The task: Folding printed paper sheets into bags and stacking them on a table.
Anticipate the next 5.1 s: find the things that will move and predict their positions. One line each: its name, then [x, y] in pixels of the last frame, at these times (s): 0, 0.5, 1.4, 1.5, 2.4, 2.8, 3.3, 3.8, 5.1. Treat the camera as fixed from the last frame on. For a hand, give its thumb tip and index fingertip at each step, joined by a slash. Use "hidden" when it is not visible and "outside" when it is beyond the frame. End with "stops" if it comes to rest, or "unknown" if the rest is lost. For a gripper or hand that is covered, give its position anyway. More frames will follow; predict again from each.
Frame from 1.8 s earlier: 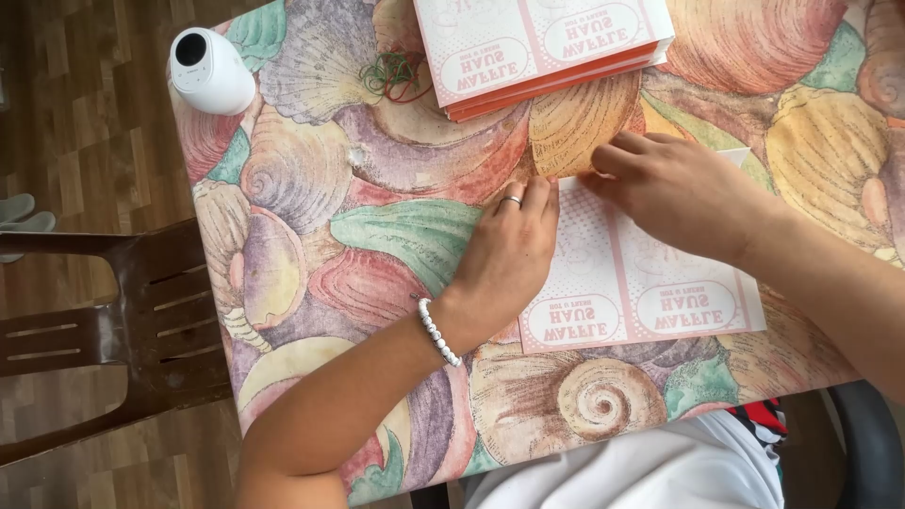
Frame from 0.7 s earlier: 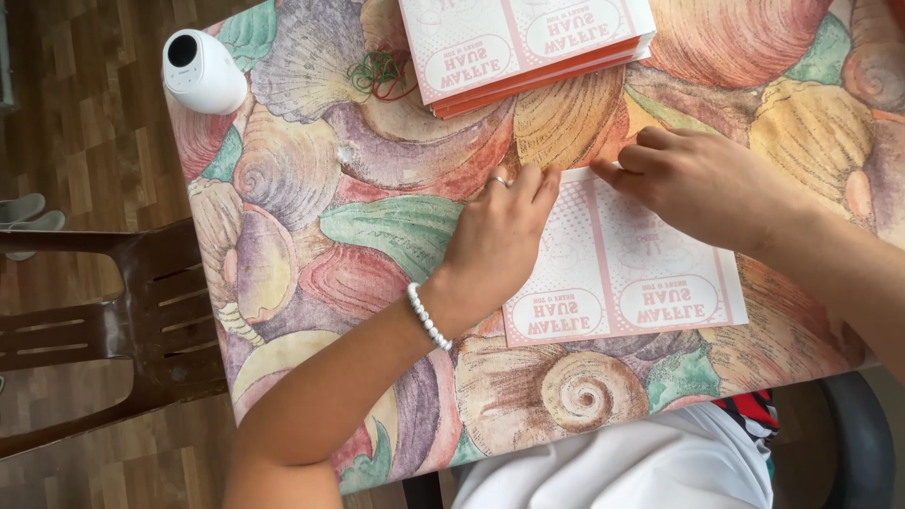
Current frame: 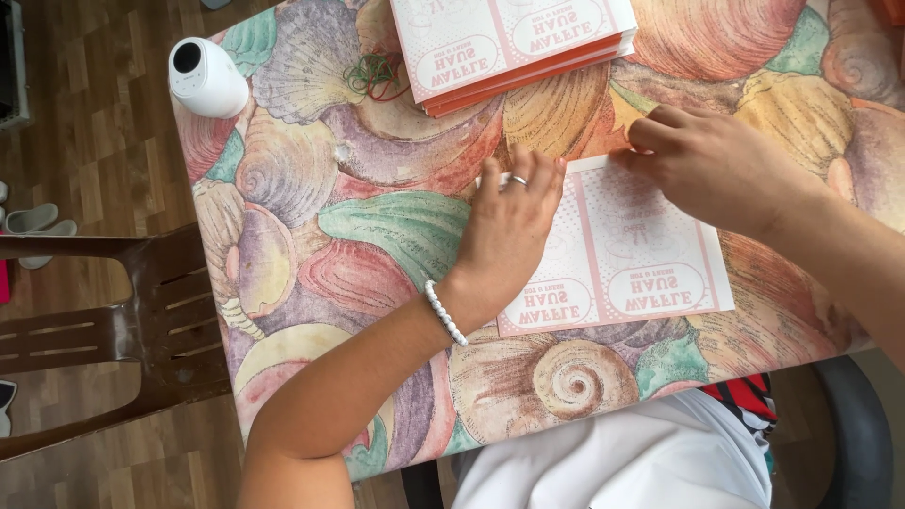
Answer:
orange and white Waffle Haus paper sheet (bag): [601, 240] [599, 239] [601, 237] [599, 237] [593, 241] [595, 244] [613, 220] [665, 93] [576, 245]
left hand: [523, 209]/[557, 164] [549, 199]/[591, 156] [558, 195]/[599, 156] [559, 199]/[599, 157] [513, 207]/[536, 170] [600, 191]/[581, 153] [624, 164]/[616, 157] [539, 129]/[522, 147] [489, 221]/[482, 202]
right hand: [652, 166]/[620, 159] [672, 160]/[622, 151] [729, 142]/[706, 151] [715, 132]/[694, 139] [621, 177]/[598, 173] [681, 153]/[655, 158] [770, 91]/[738, 100] outside [491, 168]/[484, 159]

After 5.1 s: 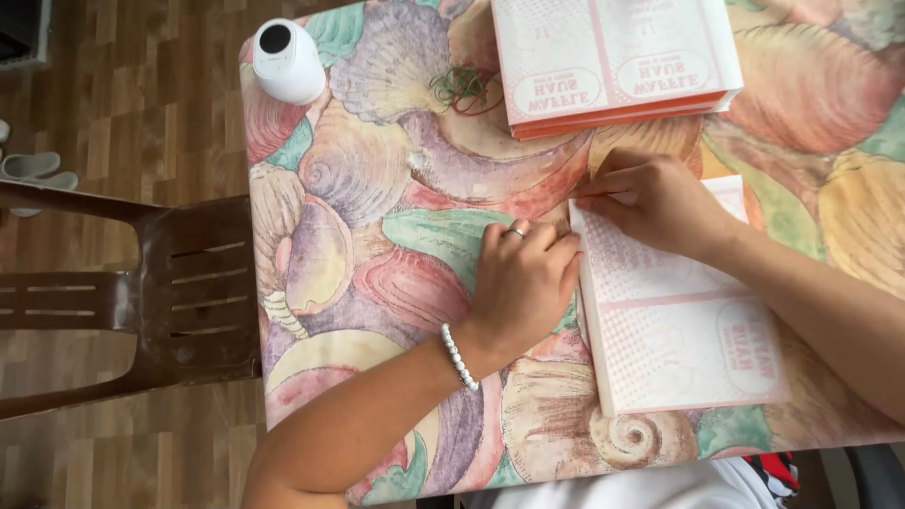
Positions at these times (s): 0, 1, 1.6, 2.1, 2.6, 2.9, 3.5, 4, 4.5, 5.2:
left hand: [581, 255]/[578, 235] [585, 261]/[577, 212] [587, 260]/[576, 213] [585, 260]/[575, 210] [584, 262]/[574, 208] [586, 261]/[579, 197] [579, 260]/[610, 207] [587, 264]/[612, 208] [597, 255]/[625, 205] [611, 244]/[644, 203]
right hand: [588, 201]/[580, 191] [587, 203]/[582, 197] [610, 223]/[612, 222] [610, 226]/[619, 232] [611, 228]/[592, 214] [615, 226]/[607, 225] [735, 200]/[694, 200] [739, 213]/[723, 215] [745, 221]/[695, 207] [741, 213]/[669, 202]

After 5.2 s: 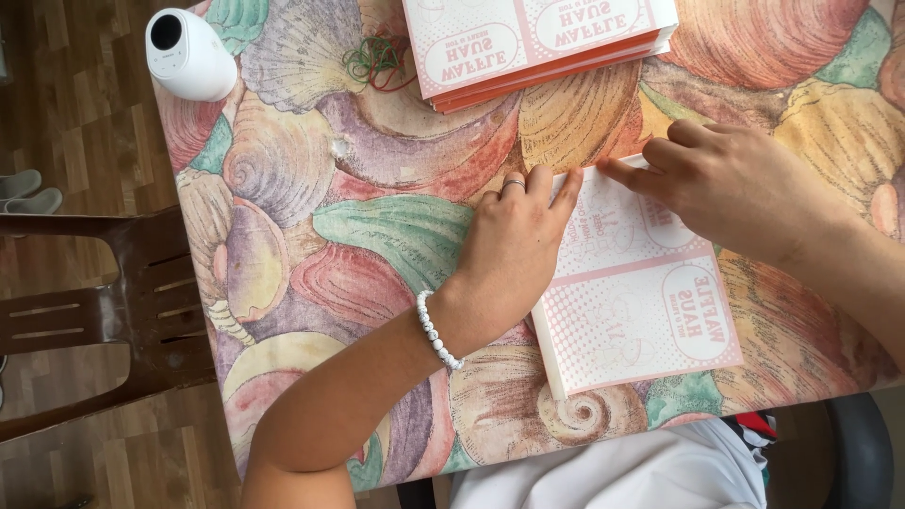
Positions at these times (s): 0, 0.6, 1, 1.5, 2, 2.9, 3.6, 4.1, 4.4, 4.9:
orange and white Waffle Haus paper sheet (bag): [626, 269] [625, 269] [623, 269] [620, 269] [622, 267] [677, 142] [645, 170] [611, 208] [612, 238] [692, 201]
left hand: [544, 217]/[575, 170] [560, 210]/[588, 174] [568, 203]/[595, 167] [568, 208]/[587, 176] [553, 201]/[544, 174] [546, 162]/[554, 153] [517, 128]/[517, 119] [577, 169]/[591, 150] [607, 229]/[589, 146] [599, 212]/[598, 176]
right hand: [681, 170]/[605, 166] [679, 168]/[632, 159] [680, 168]/[625, 160] [660, 170]/[628, 160] [688, 154]/[663, 158] [718, 134]/[731, 99] [754, 152]/[719, 138] [696, 241]/[717, 45] [625, 230]/[619, 129] [679, 195]/[702, 133]

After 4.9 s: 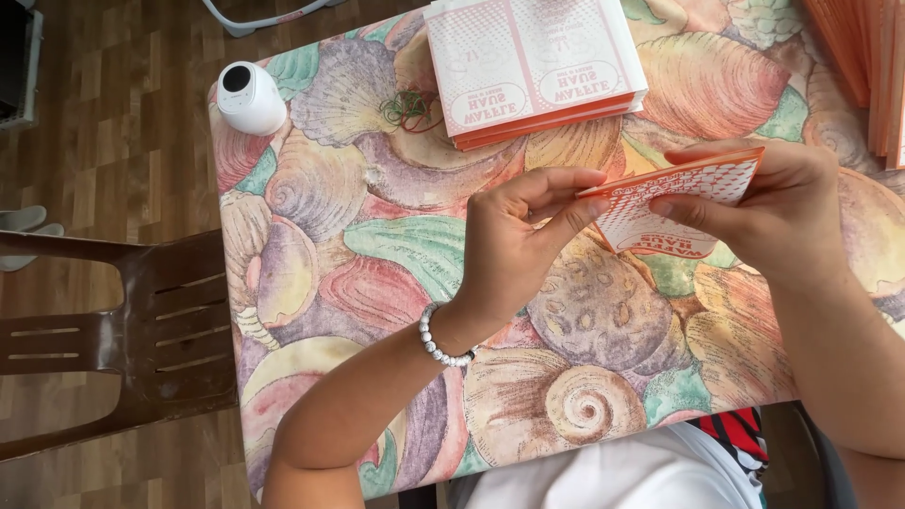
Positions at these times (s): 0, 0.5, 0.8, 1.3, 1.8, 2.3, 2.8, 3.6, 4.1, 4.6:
orange and white Waffle Haus paper sheet (bag): [672, 205] [664, 206] [666, 205] [659, 212] [660, 212] [665, 209] [638, 224] [633, 214] [622, 202] [664, 216]
left hand: [604, 207]/[602, 181] [595, 198]/[588, 180] [595, 202]/[590, 184] [595, 203]/[589, 187] [596, 202]/[594, 190] [602, 213]/[604, 209] [589, 209]/[585, 202] [564, 183]/[557, 175] [545, 190]/[532, 166] [590, 243]/[606, 202]
right hand: [662, 208]/[676, 162] [651, 207]/[669, 178] [653, 206]/[678, 174] [647, 215]/[670, 175] [655, 230]/[680, 147] [652, 238]/[691, 176] [699, 217]/[707, 181] [606, 191]/[628, 158] [582, 216]/[593, 229] [632, 264]/[625, 261]

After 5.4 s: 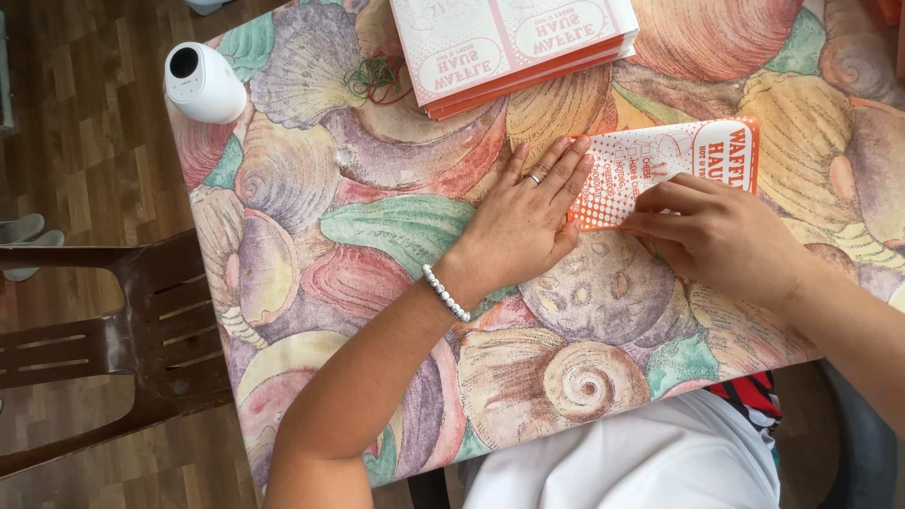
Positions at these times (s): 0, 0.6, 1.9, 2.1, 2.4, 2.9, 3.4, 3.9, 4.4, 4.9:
left hand: [578, 221]/[592, 157] [577, 227]/[590, 157] [585, 227]/[594, 154] [589, 227]/[595, 154] [576, 233]/[591, 157] [583, 227]/[595, 157] [587, 231]/[600, 163] [579, 238]/[600, 168] [580, 234]/[607, 161] [586, 227]/[610, 139]
right hand: [647, 229]/[621, 230] [698, 233]/[671, 222] [736, 247]/[725, 224] [727, 219]/[709, 201] [614, 163]/[601, 149] [777, 124]/[758, 137] [716, 239]/[698, 230] [629, 175]/[615, 155] [694, 136]/[682, 130] [636, 119]/[636, 120]

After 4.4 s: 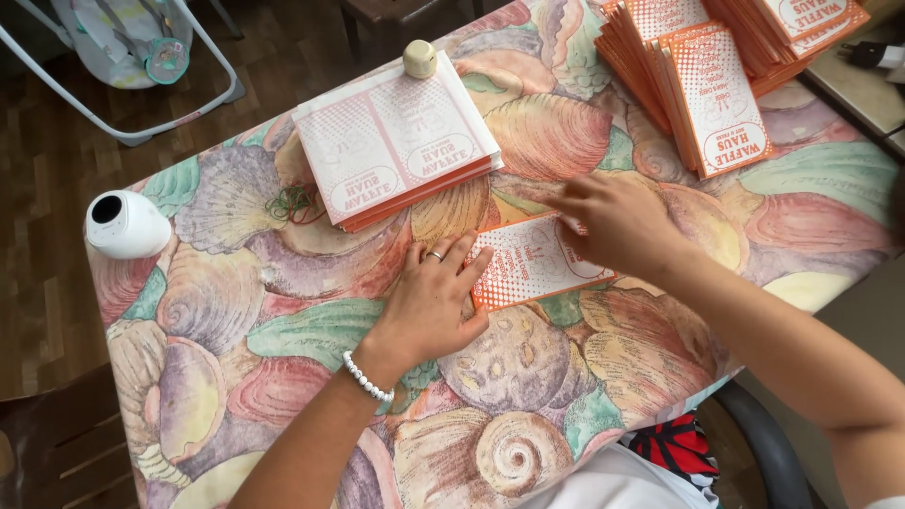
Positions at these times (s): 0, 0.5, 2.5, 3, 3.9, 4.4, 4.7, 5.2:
orange and white Waffle Haus paper sheet (bag): [540, 257] [542, 253] [677, 97] stops
left hand: [484, 312]/[493, 249] [489, 305]/[491, 232] [392, 207]/[364, 167] [366, 197]/[359, 190] [362, 215]/[356, 203] [358, 199]/[347, 192] [355, 196]/[305, 177] [358, 202]/[354, 197]
right hand: [557, 222]/[549, 217] [514, 212]/[516, 212] outside [381, 195]/[382, 194] [394, 166]/[386, 167] [386, 197]/[384, 192] [380, 175]/[382, 168] [379, 192]/[381, 179]

